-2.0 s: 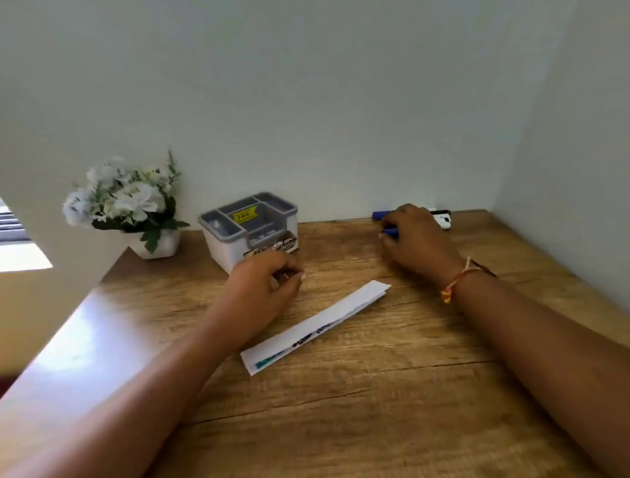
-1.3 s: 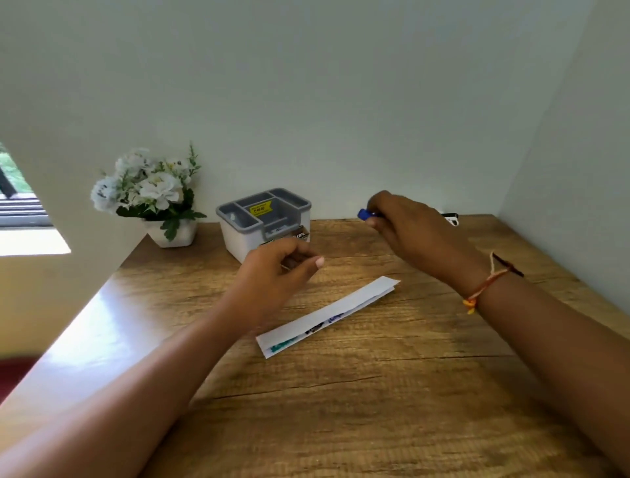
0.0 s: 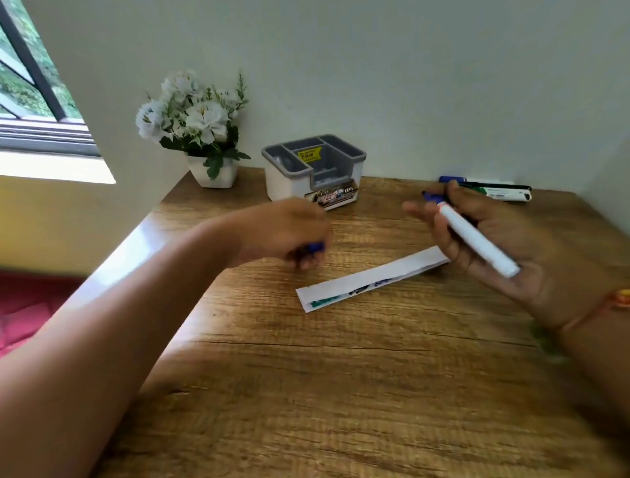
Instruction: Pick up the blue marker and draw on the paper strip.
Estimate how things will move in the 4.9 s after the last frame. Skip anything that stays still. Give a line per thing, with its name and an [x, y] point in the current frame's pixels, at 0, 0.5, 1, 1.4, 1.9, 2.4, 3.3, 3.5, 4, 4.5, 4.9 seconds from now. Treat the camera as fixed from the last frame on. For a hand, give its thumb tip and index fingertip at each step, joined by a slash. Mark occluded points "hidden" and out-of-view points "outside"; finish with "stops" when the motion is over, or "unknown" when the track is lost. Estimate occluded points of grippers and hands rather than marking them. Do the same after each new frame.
white marker with blue tip: [474, 237] [444, 224] [441, 284] [399, 303] [401, 302] [404, 298] [407, 290] [409, 295] [418, 285] [462, 247] [442, 254]
blue marker cap: [312, 248] [330, 277] [325, 274] [324, 276] [325, 276] [325, 276] [325, 275] [325, 275] [325, 276] [341, 228] [308, 302]
folded white paper strip: [374, 278] [375, 290] [388, 285] stops
left hand: [325, 234]/[328, 252] [349, 314]/[348, 300] [334, 319]/[365, 299] [330, 317]/[366, 298] [331, 313]/[364, 295] [331, 313]/[364, 293] [330, 314]/[365, 292] [329, 314]/[363, 294] [329, 315]/[364, 297] [333, 239]/[351, 231] [342, 248]/[359, 246]
right hand: [444, 185]/[431, 189] [389, 227]/[368, 240] [378, 278]/[354, 288] [345, 321]/[339, 321] [347, 321]/[345, 326] [349, 310]/[347, 318] [352, 299]/[351, 307] [353, 311]/[353, 320] [364, 301]/[366, 316] [403, 229]/[402, 237] [394, 242]/[394, 239]

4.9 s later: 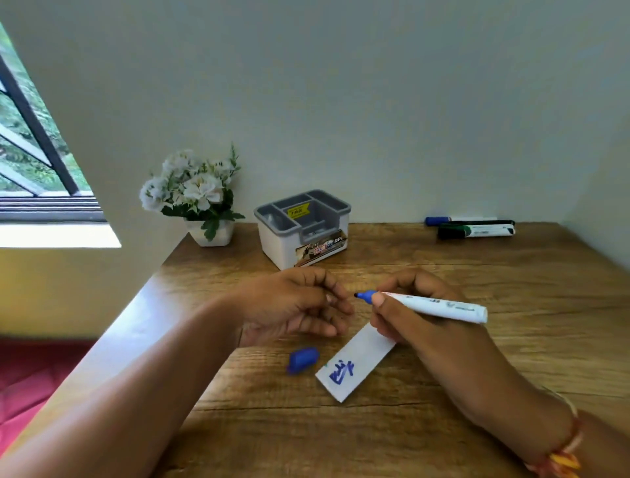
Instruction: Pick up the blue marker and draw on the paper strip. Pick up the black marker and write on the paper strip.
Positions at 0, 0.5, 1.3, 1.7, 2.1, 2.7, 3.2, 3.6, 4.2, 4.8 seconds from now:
white marker with blue tip: [423, 306] [409, 325] [419, 313] [425, 312] [430, 309] [415, 302] [395, 281] [289, 186] [277, 214] [285, 226]
blue marker cap: [303, 359] [235, 398] [335, 286] [323, 284] [339, 292] [345, 296] [337, 285] [248, 178] [270, 206] [284, 217]
left hand: [333, 301]/[349, 298] [258, 409]/[287, 356] [330, 275]/[333, 274] [319, 271]/[320, 257] [347, 309]/[339, 261] [355, 309]/[353, 263] [345, 298]/[343, 267] [258, 184]/[242, 168] [276, 218]/[274, 190] [382, 293]/[387, 281]
right hand: [377, 296]/[377, 293] [358, 324]/[363, 326] [380, 300]/[378, 304] [383, 295]/[381, 299] [387, 293]/[386, 299] [378, 297]/[379, 292] [367, 284]/[366, 289] [361, 194]/[354, 195] [332, 219]/[332, 207] [449, 244]/[458, 226]

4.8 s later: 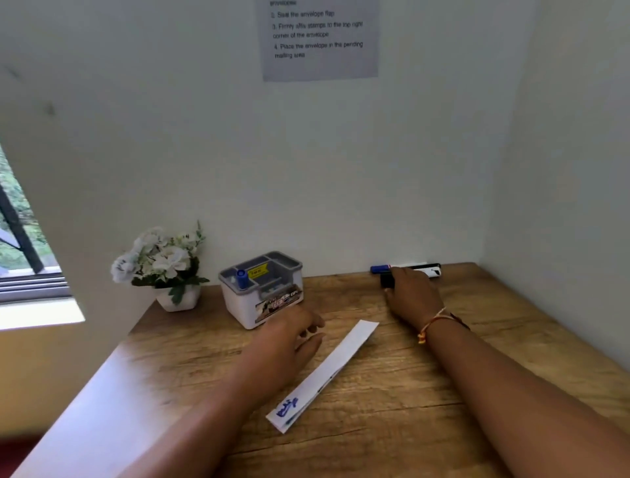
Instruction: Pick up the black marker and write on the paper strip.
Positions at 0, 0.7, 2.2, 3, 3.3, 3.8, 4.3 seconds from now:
white marker with black tip: [413, 276] [369, 284] [326, 314] [343, 339] [339, 363] [337, 359] [341, 359]
black marker cap: [388, 281] [348, 282] [281, 364] [268, 375] hidden hidden hidden
left hand: [327, 335]/[330, 324] [320, 327]/[319, 313] [285, 351]/[300, 362] [295, 417]/[317, 364] [296, 416]/[319, 361] stops
right hand: [387, 288]/[393, 272] [353, 290]/[350, 281] [329, 332]/[316, 327] [311, 354]/[301, 364] [304, 391]/[296, 381] [305, 387]/[299, 382] [307, 382]/[305, 380]

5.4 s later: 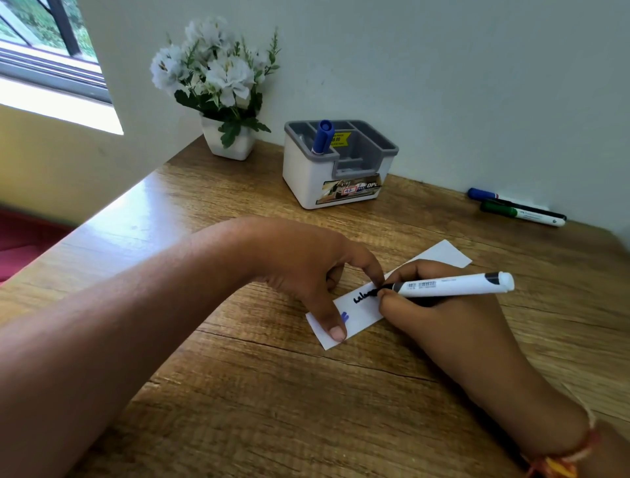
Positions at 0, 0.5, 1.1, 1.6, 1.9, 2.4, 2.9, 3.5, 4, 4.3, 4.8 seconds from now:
white marker with black tip: [445, 287] [447, 280] [441, 304] [446, 304] [447, 300] [452, 296] [467, 290] [524, 274] [530, 269] [507, 270] [498, 279]
black marker cap: hidden hidden hidden hidden hidden hidden hidden [356, 233] [370, 297] [370, 297] [386, 411]
left hand: [349, 333]/[392, 278] [351, 331]/[392, 278] [350, 332]/[391, 281] [351, 333]/[391, 282] [350, 333]/[392, 282] [350, 333]/[391, 282] [349, 334]/[393, 281] [377, 267]/[398, 213] [378, 250]/[399, 230] [374, 290]/[379, 278] outside
right hand: [382, 295]/[383, 296] [385, 292]/[386, 293] [374, 320]/[375, 314] [375, 315]/[380, 310] [378, 307]/[383, 306] [382, 307]/[385, 306] [395, 301]/[399, 303] [433, 285]/[424, 271] [446, 247]/[444, 241] [440, 246]/[433, 241] [435, 249]/[428, 247]

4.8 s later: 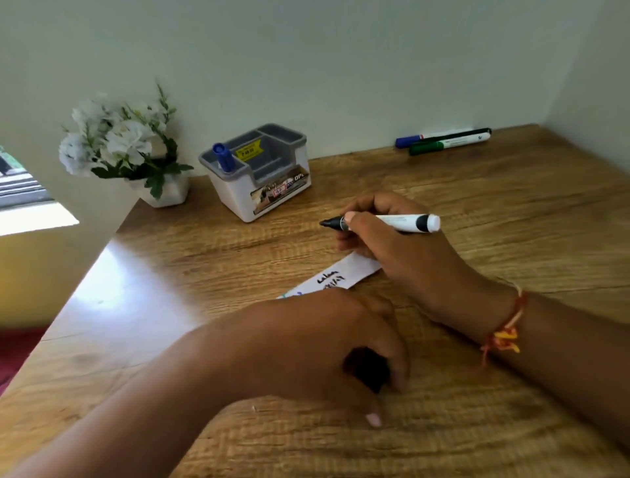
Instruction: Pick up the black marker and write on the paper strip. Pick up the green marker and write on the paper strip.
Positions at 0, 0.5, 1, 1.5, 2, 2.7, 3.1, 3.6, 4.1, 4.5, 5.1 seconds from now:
white marker with black tip: [382, 223] [390, 213] [378, 220] [364, 213] [306, 182] [261, 128] [262, 149] [251, 160] stops
black marker cap: [367, 368] [294, 213] [305, 226] [304, 224] [246, 173] [263, 93] [251, 123] [233, 144] stops
white marker with green tip: [451, 143] [451, 143] [451, 143] [451, 143] [451, 143] [451, 143] [451, 143] [453, 143] [452, 151] [371, 139] [348, 215]
green marker cap: [425, 148] [425, 148] [425, 148] [425, 148] [425, 148] [425, 148] [425, 148] [419, 150] [416, 157] [348, 141] [303, 212]
left hand: outside [295, 236]/[300, 198] [302, 242]/[306, 202] [309, 230]/[307, 203] [255, 183]/[244, 148] [267, 195]/[238, 164] [278, 204]/[252, 170] [302, 218]/[282, 177] [306, 222]/[289, 181] [306, 211]/[298, 187] [312, 208]/[310, 216]
right hand: [349, 214]/[340, 216] [356, 204]/[344, 209] [344, 217]/[333, 217] [330, 219]/[332, 222] [336, 113]/[289, 177] [261, 132]/[270, 121] [272, 158]/[278, 141] [407, 161]/[417, 144] [415, 156]/[418, 146] [347, 142]/[343, 134] [314, 216]/[311, 232]

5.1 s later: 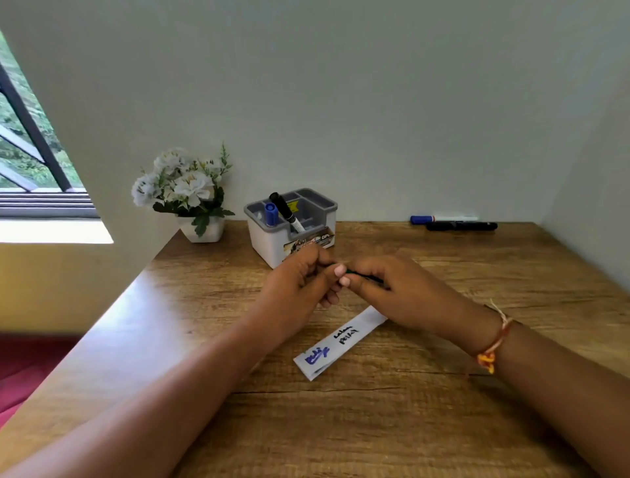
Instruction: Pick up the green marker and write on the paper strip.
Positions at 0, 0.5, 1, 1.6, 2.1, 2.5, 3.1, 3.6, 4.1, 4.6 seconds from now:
white marker with green tip: [366, 278] [372, 279] [416, 253] [414, 252] [399, 308] [389, 304] [391, 304] [397, 298] [396, 301] [401, 294]
green marker cap: [328, 269] [339, 268] [316, 283] [315, 312] hidden hidden hidden hidden hidden hidden
left hand: [340, 268]/[337, 274] [326, 256]/[333, 260] [322, 263]/[333, 275] [347, 351]/[364, 309] [347, 349]/[367, 304] stops
right hand: [341, 276]/[336, 288] [354, 262]/[343, 271] [387, 250]/[369, 243] [399, 223]/[367, 253] [365, 323]/[361, 314] [362, 321]/[356, 314] [363, 321]/[360, 319] [369, 313]/[367, 314] [368, 319]/[365, 320] [371, 310]/[369, 309]

